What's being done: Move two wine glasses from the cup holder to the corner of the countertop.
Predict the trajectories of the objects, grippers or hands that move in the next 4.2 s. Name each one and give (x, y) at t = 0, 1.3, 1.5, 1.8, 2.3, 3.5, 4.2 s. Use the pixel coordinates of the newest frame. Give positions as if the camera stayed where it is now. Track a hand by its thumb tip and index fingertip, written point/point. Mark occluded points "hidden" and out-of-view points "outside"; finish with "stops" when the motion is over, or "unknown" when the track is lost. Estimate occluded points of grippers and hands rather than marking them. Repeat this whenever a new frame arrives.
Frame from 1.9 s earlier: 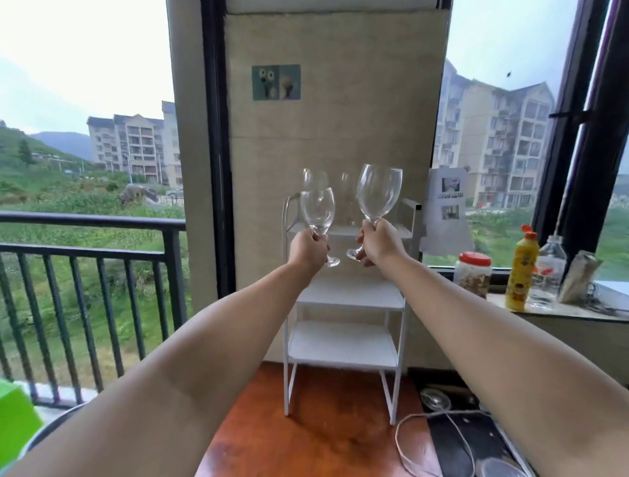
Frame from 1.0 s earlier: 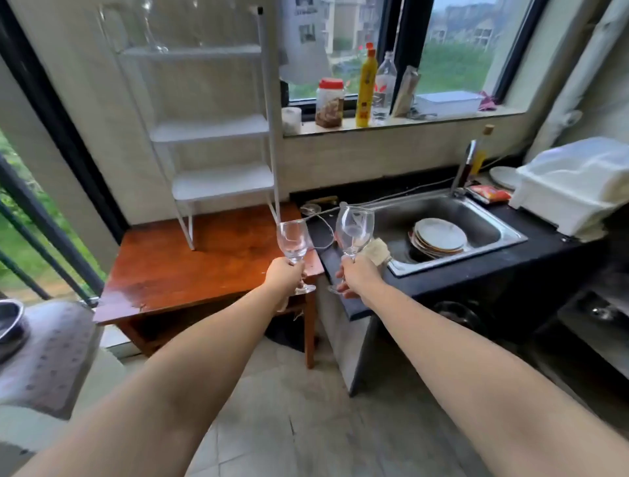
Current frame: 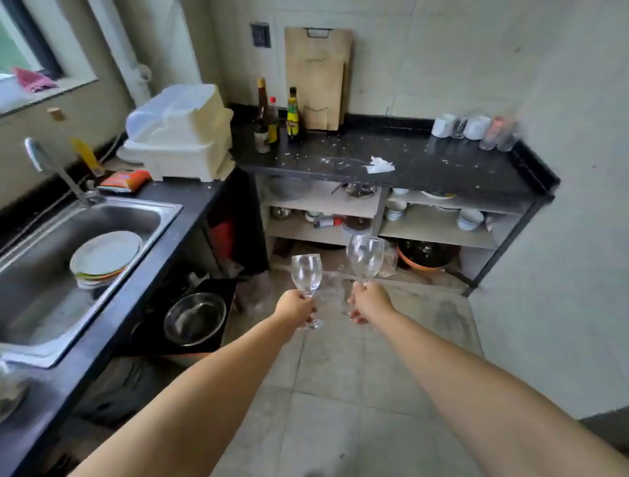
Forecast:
small wine glass: (308, 282) (457, 145) (457, 127) (450, 124) stops
large wine glass: (364, 269) (489, 147) (487, 130) (478, 130) (465, 133) stops
left hand: (306, 303)/(313, 310) (451, 158)/(454, 158) (452, 140)/(453, 139) (446, 136)/(449, 134) (446, 137)/(450, 136) (438, 136)/(434, 137) (377, 164)/(368, 163)
right hand: (357, 284)/(352, 293) (486, 153)/(482, 159) (483, 137)/(480, 141) (474, 135)/(470, 140) (462, 136)/(459, 137) (450, 134)/(450, 135) (394, 154)/(385, 152)

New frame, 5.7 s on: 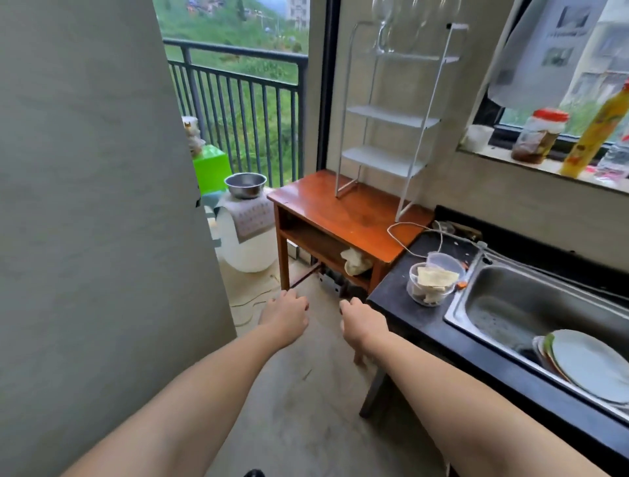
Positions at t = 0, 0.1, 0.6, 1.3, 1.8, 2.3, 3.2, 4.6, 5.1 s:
clear wine glass: (381, 20) (381, 20) (381, 20) (381, 20) (386, 27) (384, 16) (322, 102) outside outside
small wine glass: (424, 22) (424, 22) (424, 22) (424, 22) (444, 25) (437, 8) (358, 97) outside hidden
left hand: (306, 311)/(306, 305) (298, 277)/(298, 274) (314, 163)/(314, 162) (370, 38)/(367, 45) (381, 43)/(383, 50) (380, 33)/(385, 39) (322, 116)/(327, 128) outside outside
right hand: (347, 320)/(343, 312) (336, 283)/(335, 280) (343, 164)/(346, 162) (401, 38)/(401, 41) (431, 43)/(434, 44) (434, 27)/(428, 28) (359, 115)/(349, 118) outside unknown

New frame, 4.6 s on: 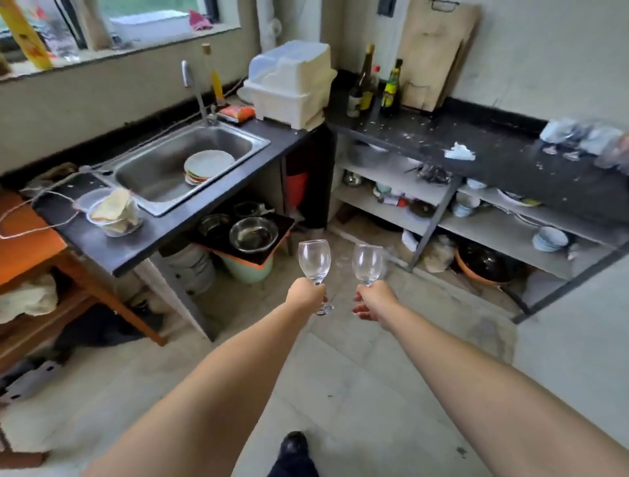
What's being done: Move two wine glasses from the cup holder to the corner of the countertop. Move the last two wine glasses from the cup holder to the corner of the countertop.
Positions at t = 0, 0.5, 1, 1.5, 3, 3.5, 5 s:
clear wine glass: (316, 270) (427, 241) (546, 210) (583, 165) (616, 158) (616, 159) outside
small wine glass: (368, 273) (484, 259) (602, 225) (623, 183) outside outside outside
left hand: (319, 292)/(325, 300) (421, 261)/(426, 270) (536, 230)/(532, 239) (566, 188)/(577, 190) (605, 171)/(607, 170) (603, 168)/(603, 171) (531, 127)/(526, 120)
right hand: (360, 290)/(356, 295) (467, 275)/(462, 277) (581, 239)/(575, 240) (606, 198)/(600, 199) (625, 177)/(625, 174) (626, 177)/(628, 176) (573, 132)/(565, 125)

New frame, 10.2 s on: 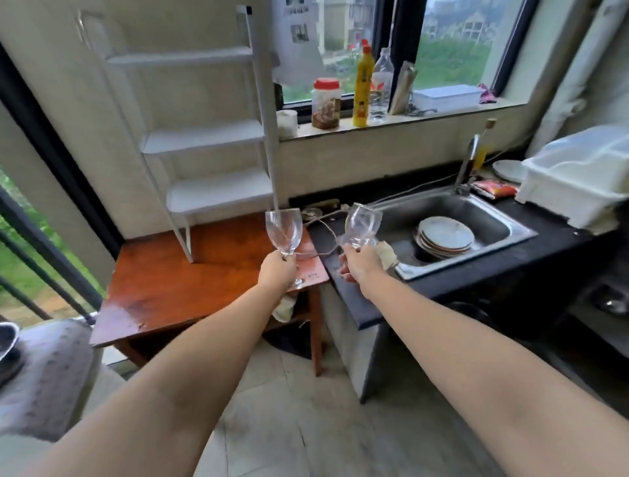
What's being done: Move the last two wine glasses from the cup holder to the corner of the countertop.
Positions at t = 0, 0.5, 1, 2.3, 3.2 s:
clear wine glass: (286, 242) (519, 347) outside outside outside
small wine glass: (359, 234) (623, 387) outside outside outside
left hand: (290, 257)/(294, 268) (509, 363)/(517, 381) outside outside outside
right hand: (347, 245)/(343, 250) (600, 396)/(589, 398) outside outside outside

